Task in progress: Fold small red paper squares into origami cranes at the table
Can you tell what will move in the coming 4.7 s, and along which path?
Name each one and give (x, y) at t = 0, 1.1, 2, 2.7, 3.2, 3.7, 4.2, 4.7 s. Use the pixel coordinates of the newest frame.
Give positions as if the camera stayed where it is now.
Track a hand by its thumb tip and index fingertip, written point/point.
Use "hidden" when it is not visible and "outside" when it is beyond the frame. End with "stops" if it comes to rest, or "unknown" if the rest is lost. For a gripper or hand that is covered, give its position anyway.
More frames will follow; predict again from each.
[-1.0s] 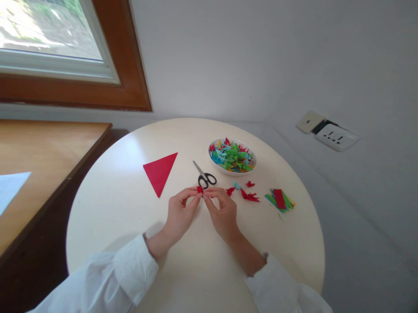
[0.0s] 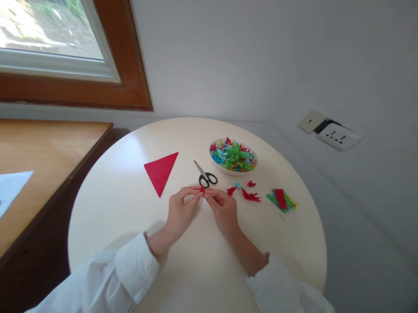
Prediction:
left hand: (201, 193)/(203, 193) (203, 196)/(205, 197) (203, 196)/(204, 198) (205, 193)/(201, 196) (206, 193)/(196, 190) (207, 195)/(199, 192) (208, 197)/(203, 194) (208, 198)/(206, 197)

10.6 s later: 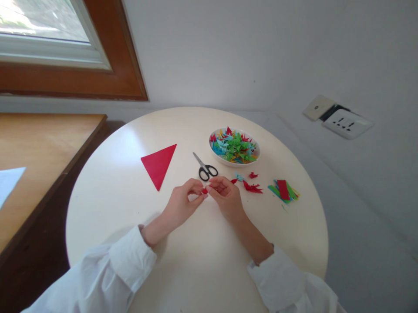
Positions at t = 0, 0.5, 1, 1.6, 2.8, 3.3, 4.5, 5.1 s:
right hand: (206, 188)/(209, 182) (206, 188)/(215, 175) (205, 189)/(204, 186) (205, 188)/(204, 187) (204, 190)/(204, 188) (202, 191)/(202, 188) (202, 190)/(205, 188) (203, 193)/(207, 189)

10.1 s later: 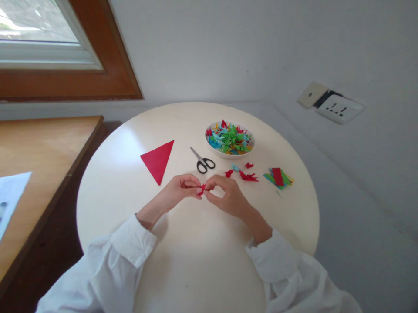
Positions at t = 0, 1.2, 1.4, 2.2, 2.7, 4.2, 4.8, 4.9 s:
small red origami crane: (202, 189) (200, 184) stops
left hand: (205, 192)/(202, 189) (204, 189)/(203, 185) (203, 187)/(203, 185) (204, 184)/(202, 183) (204, 184)/(202, 184) (199, 182)/(206, 178) (199, 178)/(201, 180) (197, 177)/(199, 179)
right hand: (208, 191)/(207, 192) (206, 189)/(199, 192) (206, 188)/(199, 189) (201, 184)/(204, 184) (202, 185)/(203, 186) (203, 180)/(202, 185) (202, 185)/(204, 187) (203, 185)/(205, 189)

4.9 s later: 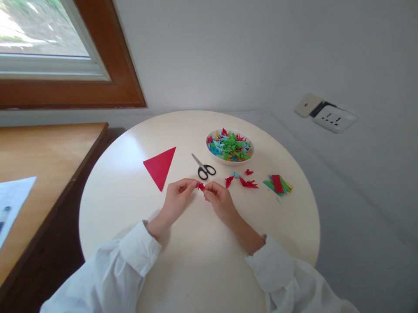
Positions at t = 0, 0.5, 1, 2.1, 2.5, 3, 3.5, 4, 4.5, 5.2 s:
small red origami crane: (201, 187) (198, 186) (197, 187) (233, 189) (229, 191) stops
large red paper triangle: (160, 167) (160, 167) (160, 167) (160, 167) (157, 167) (151, 164) (158, 162) (155, 167) stops
left hand: (199, 183)/(200, 185) (196, 181)/(197, 186) (195, 181)/(196, 189) (188, 178)/(189, 187) (176, 196)/(173, 181) (154, 190)/(156, 182) (151, 180)/(151, 170) (177, 241)/(188, 216) (177, 240)/(188, 215) (150, 212)/(155, 206)
right hand: (204, 191)/(206, 195) (201, 190)/(200, 194) (201, 191)/(200, 196) (243, 187)/(243, 199) (254, 204)/(255, 215) (253, 211)/(254, 222) (249, 212)/(247, 219) (210, 250)/(203, 219) (210, 251)/(203, 220) (238, 195)/(236, 197)

